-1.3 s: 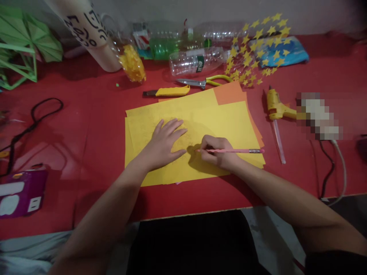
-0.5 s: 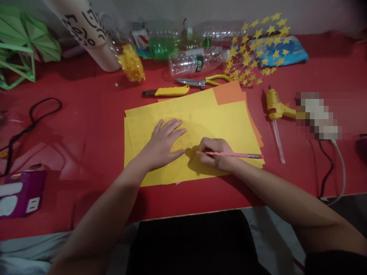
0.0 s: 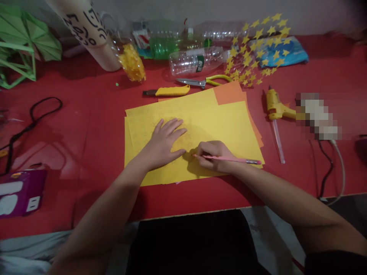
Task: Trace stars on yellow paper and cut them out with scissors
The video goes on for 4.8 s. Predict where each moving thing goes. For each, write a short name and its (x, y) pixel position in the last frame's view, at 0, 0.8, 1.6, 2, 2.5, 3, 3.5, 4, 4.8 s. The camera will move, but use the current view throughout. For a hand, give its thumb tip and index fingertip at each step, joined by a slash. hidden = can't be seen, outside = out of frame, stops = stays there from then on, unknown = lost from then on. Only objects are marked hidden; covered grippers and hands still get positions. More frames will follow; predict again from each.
pink pencil: (227, 159) (230, 142) (204, 131) (196, 75) hidden hidden hidden hidden hidden
yellow sheet with traced stars: (193, 142) (193, 142) (193, 142) (193, 142) (193, 142) (193, 142) (190, 158) (194, 162) (219, 179)
stack of yellow and orange paper: (198, 99) (198, 99) (198, 99) (198, 99) (198, 99) (198, 99) (198, 99) (198, 99) (186, 127)
left hand: (185, 149)/(187, 132) (185, 149)/(186, 132) (181, 138)/(178, 124) (181, 139)/(178, 125) (180, 140)/(178, 126) (152, 143)/(142, 119) (152, 156)/(138, 132) (152, 162)/(143, 148) (159, 134)/(153, 115)
right hand: (198, 156)/(202, 160) (210, 130)/(207, 131) (213, 121)/(210, 114) (211, 81)/(208, 81) (204, 86)/(201, 83) (194, 106)/(192, 100) (197, 122)/(192, 109) (191, 130)/(188, 117) (217, 137)/(213, 140)

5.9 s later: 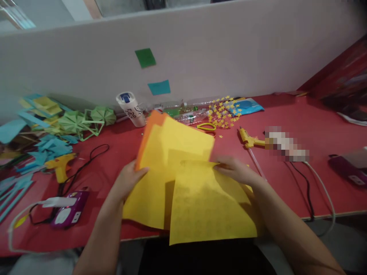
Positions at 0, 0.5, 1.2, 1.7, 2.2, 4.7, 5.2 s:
yellow sheet with traced stars: (213, 201) (202, 195) (186, 199) (179, 175) (180, 153) hidden (155, 129)
stack of yellow and orange paper: (163, 164) (127, 183) (122, 184) stops
scissors with red and yellow handles: (203, 128) (203, 128) (197, 129) (214, 128) (225, 129) (198, 155) (197, 155)
left hand: (151, 168)/(151, 162) (147, 168)/(143, 158) (161, 180)/(163, 178) (155, 170)/(155, 167) (151, 154)/(152, 150) unknown
right hand: (215, 166)/(214, 169) (200, 162)/(200, 166) (203, 134)/(204, 129) (214, 139)/(216, 136) (212, 141)/(217, 138) (193, 159)/(205, 165) (192, 161)/(203, 166)

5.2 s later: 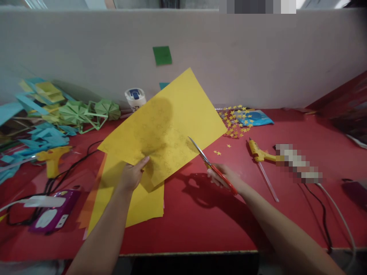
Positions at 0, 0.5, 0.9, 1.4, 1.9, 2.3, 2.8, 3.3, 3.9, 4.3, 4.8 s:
yellow sheet with traced stars: (163, 130) (164, 134) (164, 139) (167, 143) (168, 143) (171, 145) (171, 147) (175, 150) (179, 156) (179, 157) (182, 164)
left hand: (145, 163)/(147, 159) (151, 160)/(151, 160) (153, 160)/(154, 159) (156, 161)/(156, 162) (157, 161)/(158, 162) (160, 162)/(159, 162) (161, 163)/(159, 163) (164, 165)/(163, 166) (167, 169)/(166, 169) (168, 169)/(166, 169) (168, 172)/(168, 167)
right hand: (202, 171)/(212, 177) (201, 171)/(211, 177) (202, 168)/(211, 177) (202, 169)/(208, 177) (201, 168)/(209, 177) (201, 170)/(208, 176) (202, 171)/(209, 176) (204, 170)/(211, 176) (202, 169)/(209, 174) (205, 166)/(211, 175) (206, 164)/(210, 174)

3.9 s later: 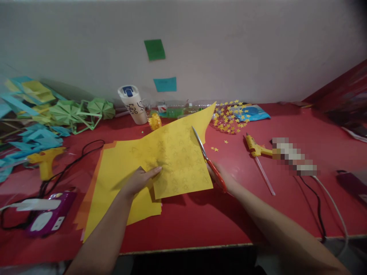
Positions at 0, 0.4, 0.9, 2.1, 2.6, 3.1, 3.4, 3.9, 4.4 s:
yellow sheet with traced stars: (175, 154) (175, 155) (178, 162) (174, 164) (186, 169) (207, 158) (217, 149) (206, 164) (200, 173)
scissors with red and yellow handles: (208, 160) (208, 160) (209, 158) (210, 155) (226, 145) (232, 139) (248, 135) (229, 143) (211, 150)
plain yellow paper offcut: hidden hidden hidden (220, 152) (220, 152) (192, 160) (168, 166) (141, 168) (138, 167)
left hand: (163, 167)/(162, 167) (164, 167)/(163, 167) (165, 170)/(165, 166) (162, 167)/(161, 164) (171, 166)/(171, 162) (184, 160)/(182, 161) (148, 146)/(142, 132) (139, 158)/(143, 150) (187, 185)/(190, 171)
right hand: (198, 166)/(206, 171) (201, 163)/(208, 171) (202, 161)/(207, 171) (201, 160)/(212, 167) (217, 147)/(222, 151) (222, 149)/(226, 148) (230, 142)/(227, 140) (217, 154)/(218, 150) (211, 159)/(217, 159)

